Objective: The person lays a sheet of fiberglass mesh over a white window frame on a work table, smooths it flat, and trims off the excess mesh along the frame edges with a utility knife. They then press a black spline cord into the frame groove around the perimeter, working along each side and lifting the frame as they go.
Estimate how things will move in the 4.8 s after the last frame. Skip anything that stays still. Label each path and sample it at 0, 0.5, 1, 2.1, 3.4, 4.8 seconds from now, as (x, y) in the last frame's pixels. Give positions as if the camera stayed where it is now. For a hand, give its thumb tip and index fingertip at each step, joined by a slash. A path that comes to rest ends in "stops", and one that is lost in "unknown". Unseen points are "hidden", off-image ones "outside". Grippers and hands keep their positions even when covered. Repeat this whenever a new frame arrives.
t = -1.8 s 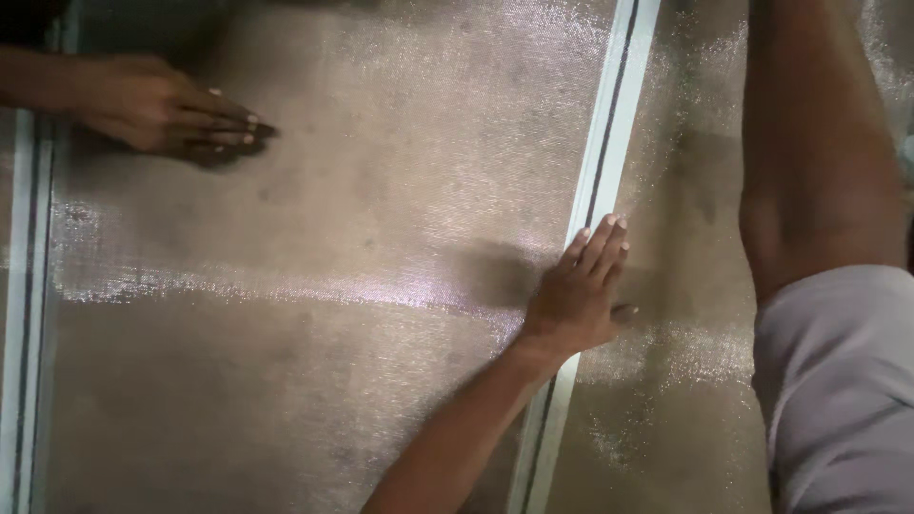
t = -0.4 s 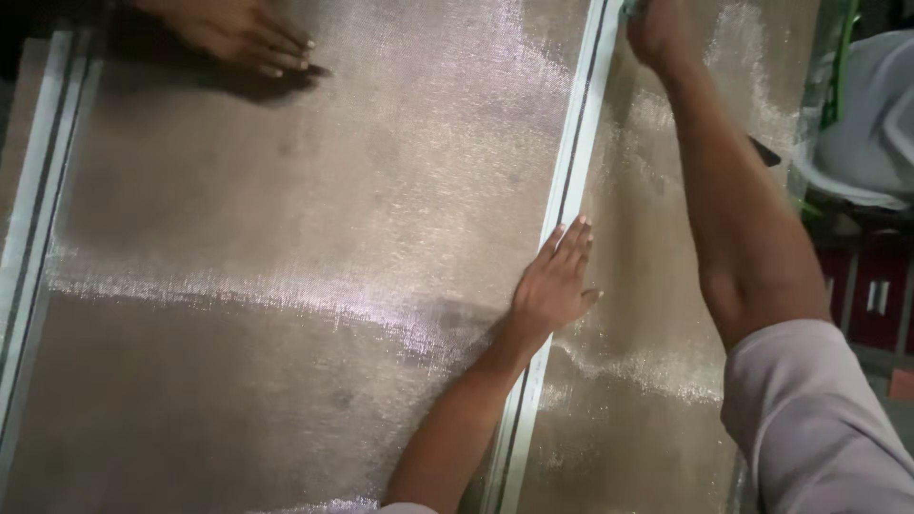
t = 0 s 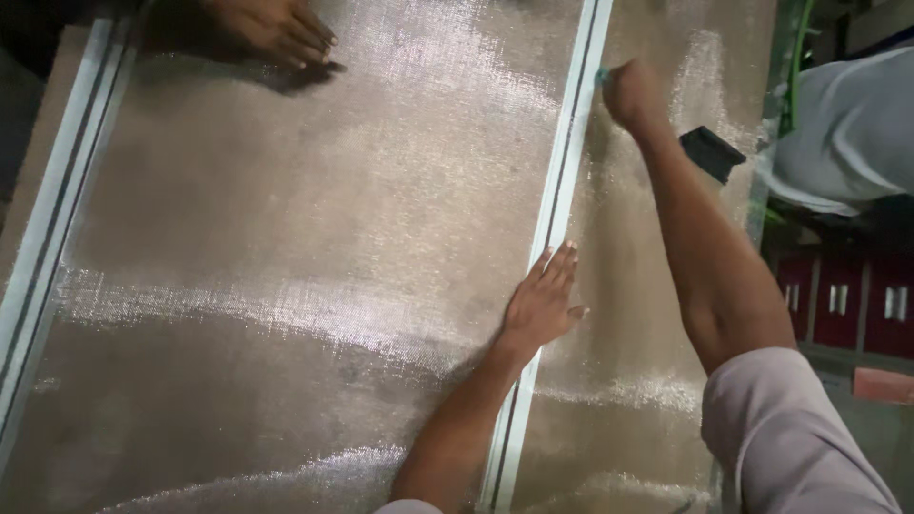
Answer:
teal utility knife: (604, 77) (589, 154) (570, 240) (534, 438) outside outside
left hand: (587, 310)/(572, 257) (575, 355)/(562, 302) (559, 414)/(546, 362) outside/(527, 499) outside outside/(516, 482)
right hand: (596, 68)/(604, 78) (584, 154)/(588, 158) (570, 247)/(567, 240) (534, 453)/(532, 428) outside outside

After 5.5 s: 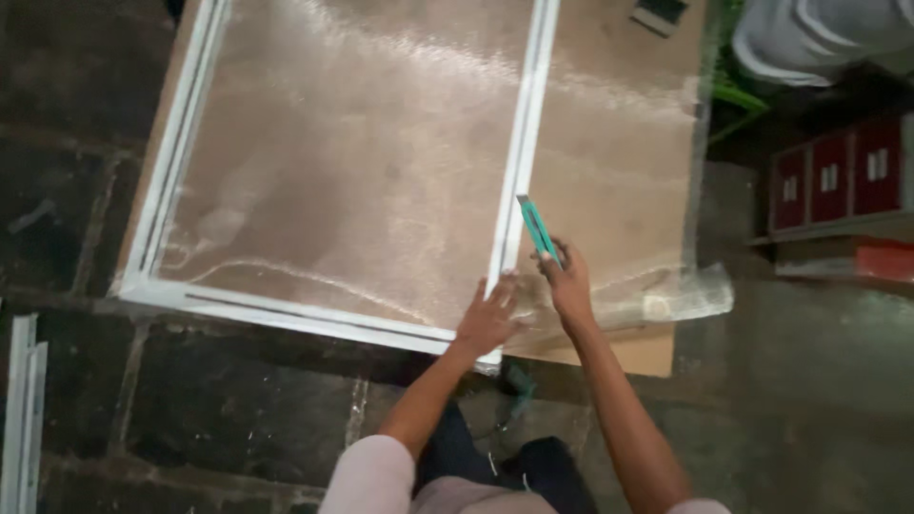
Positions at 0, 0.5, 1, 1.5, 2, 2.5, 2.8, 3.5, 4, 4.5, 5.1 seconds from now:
teal utility knife: (537, 230) (617, 284) (659, 170) outside outside outside outside hidden hidden hidden hidden
black and silver block tool: (660, 13) (660, 13) (660, 13) (660, 13) (660, 13) (660, 13) (660, 13) (646, 15) (647, 186) (670, 281) outside
narrow mesh strip: (621, 157) (599, 160) (545, 136) (552, 101) (552, 101) (552, 101) (552, 101) (552, 101) (562, 105) (589, 91) outside
left hand: (526, 324)/(524, 283) (485, 303)/(463, 278) (487, 308)/(452, 298) (494, 322)/(452, 313) (503, 316)/(459, 317) (501, 300)/(455, 315) (498, 295)/(453, 309) (500, 308)/(463, 318) (505, 318)/(496, 318) (502, 314)/(494, 314) (512, 318)/(473, 324)
right hand: (544, 248)/(544, 233) (641, 293)/(636, 284) (684, 174)/(677, 168) outside/(672, 9) outside/(546, 16) outside/(463, 5) outside (635, 54)/outside (670, 184)/(631, 190) (698, 265)/(645, 267) outside

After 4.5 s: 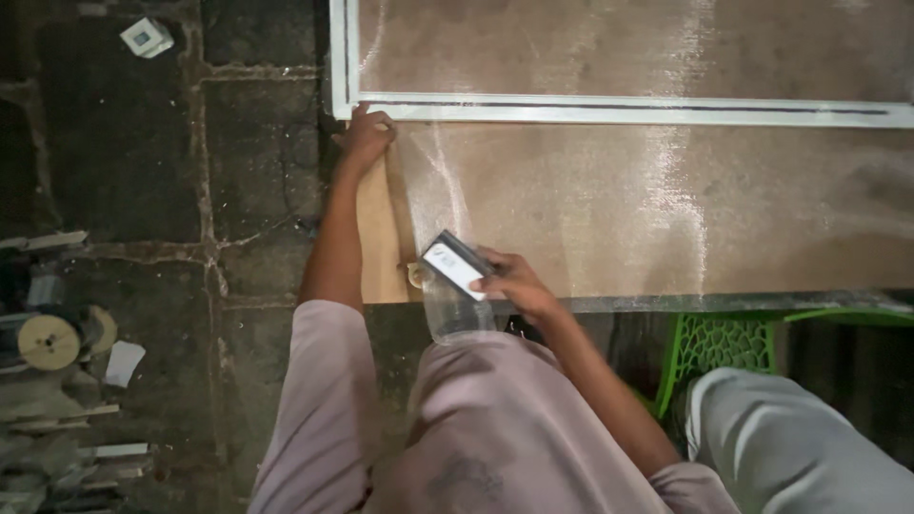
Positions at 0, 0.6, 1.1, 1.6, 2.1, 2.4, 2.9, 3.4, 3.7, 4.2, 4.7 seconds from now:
black and silver block tool: (458, 266) outside hidden hidden hidden outside outside (577, 218) (604, 235) (619, 235) (619, 235)
large mesh sheet: (628, 46) (628, 46) (628, 46) (628, 46) (628, 46) outside outside outside outside outside outside
narrow mesh strip: (657, 214) (767, 256) (871, 280) outside outside outside outside stops
left hand: (402, 129)/(400, 123) (401, 150)/(388, 109) (395, 140)/(381, 108) (387, 134)/(369, 106) (417, 122)/(391, 104) (439, 129)/(408, 115) (441, 121)/(405, 111) (415, 120)/(397, 121) (462, 141)/(457, 146) (533, 102)/(528, 62) (478, 124)/(456, 95)
right hand: (478, 288)/(471, 256) (804, 405)/(836, 396) outside outside outside outside outside (585, 236)/(596, 202) (618, 251)/(619, 224) (668, 221)/(675, 194) outside

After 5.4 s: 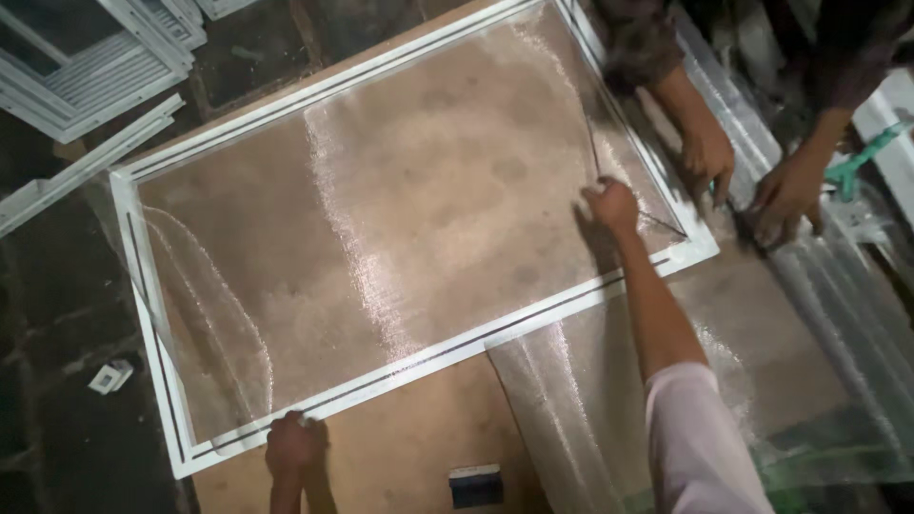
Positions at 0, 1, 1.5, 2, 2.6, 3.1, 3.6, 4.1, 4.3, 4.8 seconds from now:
large mesh sheet: (400, 228) (391, 227) (392, 223) (389, 220) (366, 242) stops
black spline cord: (597, 178) (504, 247) (501, 113) (457, 356) (447, 346) (428, 389) (381, 440) (440, 443) (438, 467) (422, 483)
left hand: (316, 420)/(302, 413) (316, 421)/(301, 416) (313, 412)/(297, 408) (347, 357)/(346, 345) (430, 382)/(443, 394) (409, 415)/(426, 404) (388, 338)/(393, 346) outside outside (396, 419)/(405, 404)
right hand: (583, 187)/(608, 173) (503, 259)/(511, 267) (475, 114)/(482, 126) (433, 371)/(451, 366) (450, 273)/(443, 263) (399, 332)/(402, 344) (394, 484)/(385, 478) (427, 237)/(414, 245) (398, 266)/(389, 276) outside

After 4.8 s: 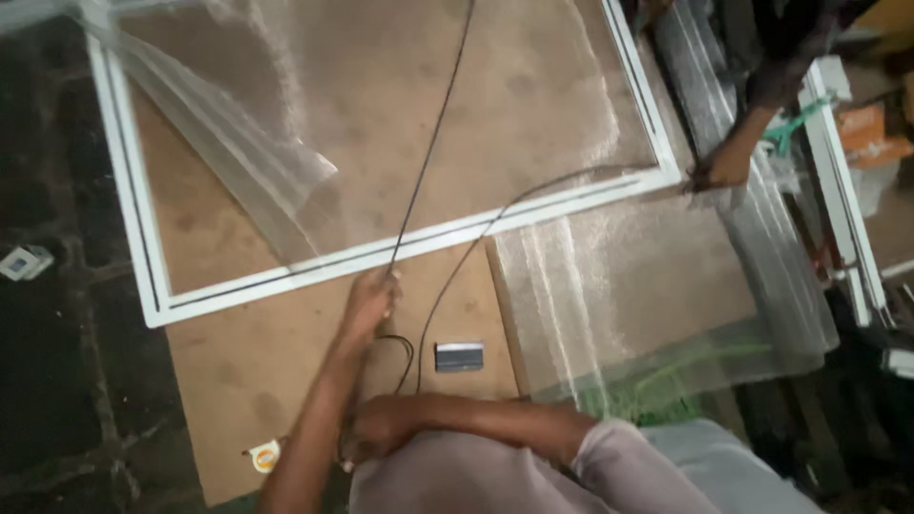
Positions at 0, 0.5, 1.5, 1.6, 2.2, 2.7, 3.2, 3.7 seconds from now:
black and silver block tool: (458, 357) (458, 357) (458, 357) (458, 357) (441, 351) (458, 381) stops
black spline cord: (407, 343) (399, 368) (397, 341) (386, 343) (370, 356) (374, 357) (388, 339) (397, 337)
left hand: (392, 281)/(398, 273) (371, 457)/(381, 433) (443, 262)/(439, 246) (456, 288)/(459, 276) (358, 374)/(362, 373) (340, 374)/(346, 363) (352, 326)/(345, 305) (365, 334)/(354, 309)
right hand: (357, 466)/(351, 468) (439, 235)/(425, 236) (449, 252)/(435, 260) (466, 253)/(455, 262) (446, 359)/(438, 332) (572, 256)/(557, 241) (744, 225)/(719, 237) (804, 213)/(774, 222)

